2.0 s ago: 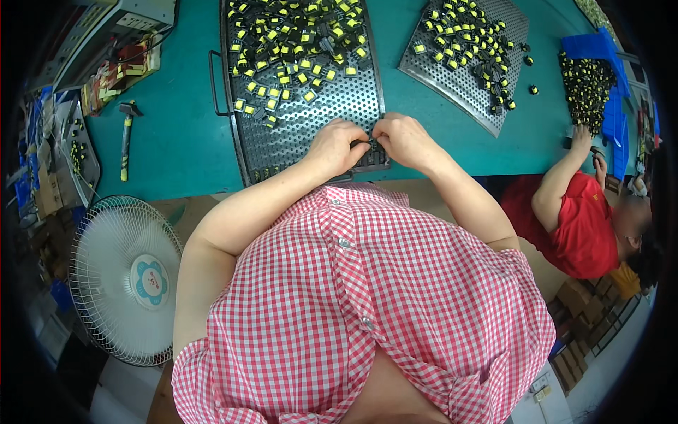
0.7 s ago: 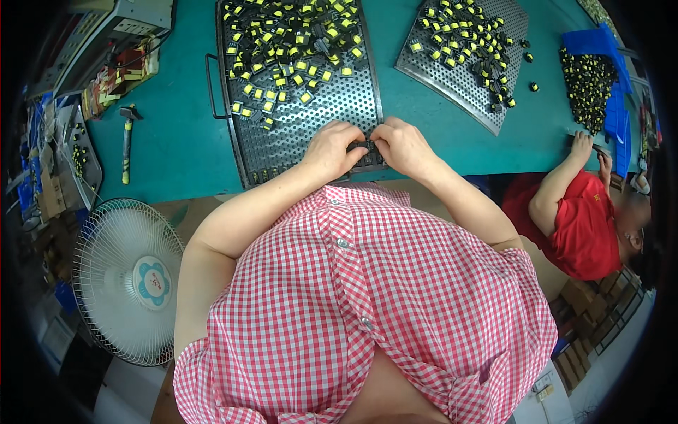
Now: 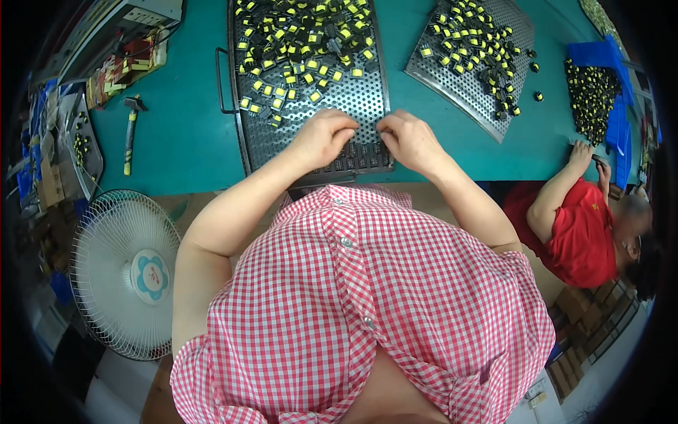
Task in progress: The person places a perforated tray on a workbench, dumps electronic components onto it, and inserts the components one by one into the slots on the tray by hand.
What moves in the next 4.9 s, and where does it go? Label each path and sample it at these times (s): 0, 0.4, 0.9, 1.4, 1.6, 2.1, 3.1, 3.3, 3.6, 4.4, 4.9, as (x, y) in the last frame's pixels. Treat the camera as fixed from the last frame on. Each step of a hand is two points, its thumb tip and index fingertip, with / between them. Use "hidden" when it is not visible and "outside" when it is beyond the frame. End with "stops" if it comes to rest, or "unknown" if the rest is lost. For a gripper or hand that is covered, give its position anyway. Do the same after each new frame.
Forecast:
black and yellow component: (275, 120) (275, 120) (275, 120) (275, 120) (275, 120) (275, 120) (274, 124) (271, 125) (284, 132) hidden hidden
black and yellow component: (315, 96) (315, 96) (315, 96) (315, 96) (315, 96) (315, 96) (315, 96) (315, 96) (315, 96) (317, 119) (301, 136)
black and yellow component: (254, 108) (254, 108) (254, 108) (254, 108) (254, 108) (254, 108) (254, 108) (254, 108) (254, 108) (260, 127) (258, 131)
left hand: (350, 135)/(354, 127) (342, 151)/(342, 141) (339, 151)/(337, 142) (338, 150)/(336, 142) (347, 147)/(344, 138) (349, 149)/(347, 143) (276, 123)/(272, 113) (272, 124)/(269, 116) (282, 133)/(278, 126) (269, 130)/(264, 115) (269, 160)/(266, 137)
right hand: (384, 135)/(382, 128) (355, 150)/(353, 139) (356, 150)/(353, 140) (360, 151)/(356, 138) (365, 151)/(360, 140) (366, 151)/(361, 141) (298, 140)/(295, 128) (291, 138)/(281, 122) (299, 141)/(291, 122) (325, 125)/(317, 112) (308, 145)/(300, 123)

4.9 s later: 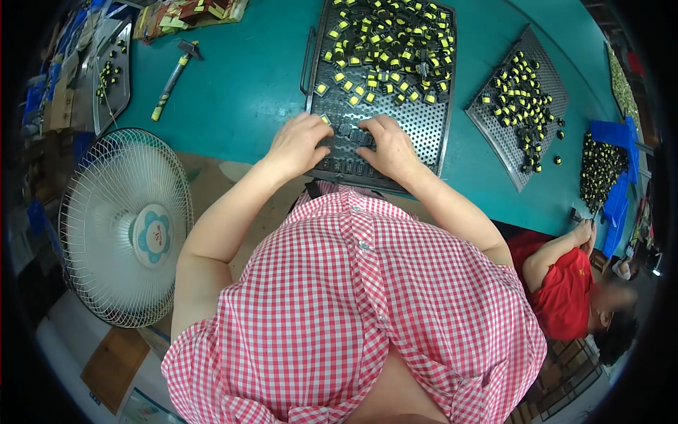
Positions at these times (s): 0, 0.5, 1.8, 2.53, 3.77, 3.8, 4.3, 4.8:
black and yellow component: (325, 120) (324, 121) (324, 121) (324, 121) (329, 122) (329, 122) (337, 130) hidden
left hand: (322, 152)/(327, 129) (319, 173)/(325, 151) (307, 169)/(316, 152) (329, 171)/(341, 154) (330, 119)/(328, 113) (329, 119)/(328, 114) (335, 131)/(335, 126) (344, 149)/(343, 144)
right hand: (363, 149)/(364, 126) (338, 169)/(343, 159) (356, 147)/(360, 136) (377, 152)/(377, 143) (358, 138)/(350, 123) (358, 138)/(350, 123) (364, 142)/(354, 130) (374, 156)/(362, 144)

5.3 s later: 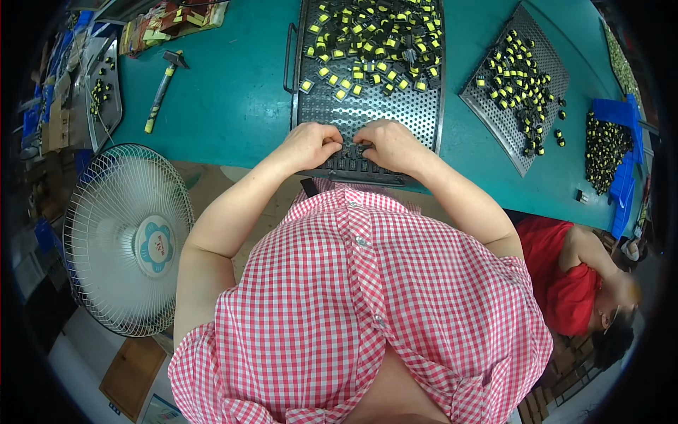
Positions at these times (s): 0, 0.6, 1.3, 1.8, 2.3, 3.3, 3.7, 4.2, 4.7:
black and yellow component: (306, 86) (306, 86) (306, 86) (306, 86) (304, 84) (325, 120) (323, 124) (322, 135) hidden
black and yellow component: (333, 79) (333, 79) (333, 79) (333, 79) (333, 79) (335, 81) (333, 91) (336, 133) hidden
left hand: (338, 147)/(337, 141) (350, 153)/(352, 146) (333, 146)/(335, 137) (334, 150)/(335, 143) (311, 97)/(314, 83) (328, 140)/(331, 114) (320, 142)/(325, 124) (316, 148)/(323, 128) (315, 146)/(319, 133)
right hand: (369, 152)/(359, 140) (368, 152)/(367, 147) (351, 144)/(350, 135) (348, 149)/(348, 144) (338, 109)/(342, 100) (336, 97)/(339, 82) (334, 97)/(329, 80) (337, 143)/(334, 126) (335, 143)/(332, 135)

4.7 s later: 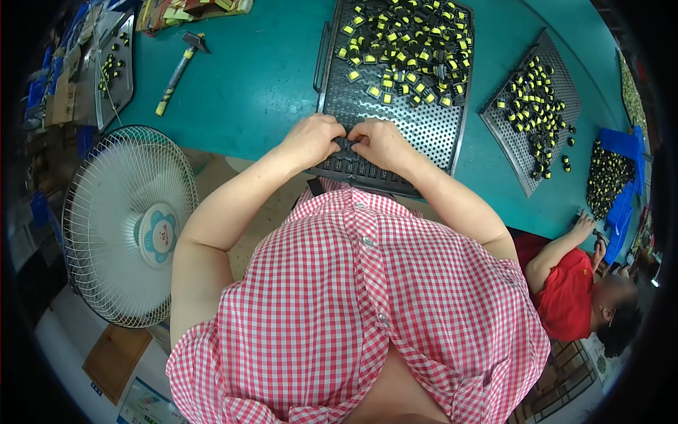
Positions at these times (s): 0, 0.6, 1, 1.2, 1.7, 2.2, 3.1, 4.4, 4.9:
black and yellow component: (354, 75) (354, 75) (354, 75) (354, 75) (354, 75) (354, 75) (354, 75) (372, 130) hidden
black and yellow component: (374, 91) (374, 91) (374, 91) (374, 91) (374, 91) (374, 91) (374, 91) (388, 131) hidden
left hand: (335, 148)/(340, 135) (341, 153)/(340, 143) (340, 151)/(338, 144) (340, 153)/(340, 145) (340, 150)/(343, 142) (334, 149)/(338, 143) (326, 154)/(331, 147) (372, 139)/(376, 120) (384, 112)/(391, 94)
right hand: (355, 147)/(352, 139) (357, 144)/(355, 139) (357, 144)/(354, 140) (353, 145)/(352, 142) (356, 147)/(357, 141) (354, 151)/(355, 148) (354, 152)/(356, 147) (377, 137)/(388, 124) (415, 109)/(419, 94)

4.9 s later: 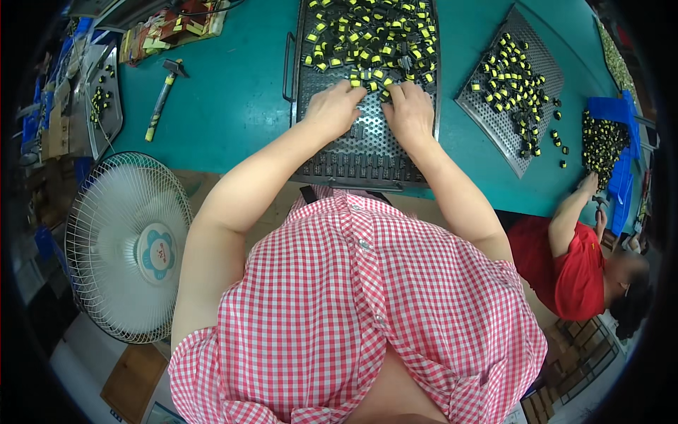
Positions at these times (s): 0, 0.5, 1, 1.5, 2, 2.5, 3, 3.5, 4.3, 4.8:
black and yellow component: (356, 100) (332, 115) (333, 127) hidden hidden hidden hidden hidden hidden hidden
black and yellow component: (386, 95) (378, 121) (380, 126) hidden hidden hidden hidden hidden hidden hidden
black and yellow component: (355, 83) (355, 83) (355, 83) (351, 82) (322, 131) (327, 129) (330, 124) (326, 131) hidden hidden
black and yellow component: (397, 91) (397, 91) (397, 91) (402, 104) (385, 134) (382, 131) (378, 131) (378, 130) (377, 131) hidden
left hand: (357, 112)/(361, 93) (337, 124)/(339, 105) (341, 134)/(340, 112) (350, 90)/(349, 82) (318, 126)/(317, 124) (331, 131)/(327, 117) (338, 130)/(340, 118) (327, 141)/(332, 122) (328, 131)/(334, 121) (311, 135)/(316, 126)
right hand: (388, 104)/(389, 89) (378, 121)/(386, 111) (380, 116)/(388, 107) (401, 111)/(401, 99) (387, 142)/(388, 126) (381, 142)/(379, 121) (376, 138)/(372, 124) (374, 138)/(368, 125) (373, 136)/(364, 125) (358, 141)/(348, 129)

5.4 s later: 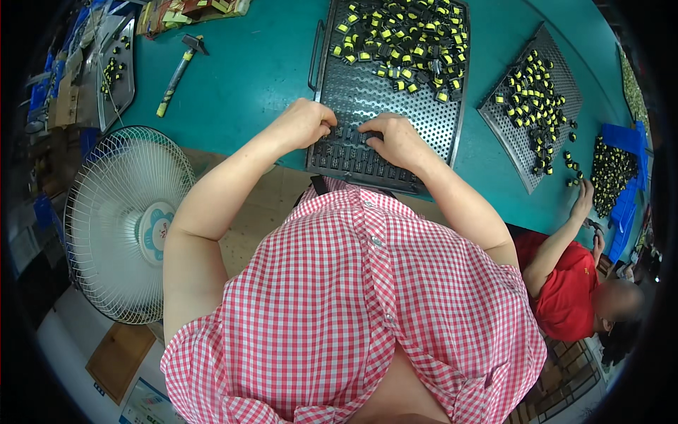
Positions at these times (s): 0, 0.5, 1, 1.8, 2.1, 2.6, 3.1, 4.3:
left hand: (325, 130)/(332, 122) (320, 136)/(331, 117) (314, 141)/(331, 122) (329, 137)/(336, 126) (341, 135)/(342, 128) (342, 138)/(343, 131) (351, 145)/(353, 136) (364, 144)/(364, 136)
right hand: (372, 141)/(363, 128) (373, 142)/(363, 130) (374, 142)/(364, 130) (375, 143)/(364, 130) (375, 143)/(366, 131) (376, 144)/(367, 133) (373, 142)/(367, 133) (381, 144)/(379, 138)

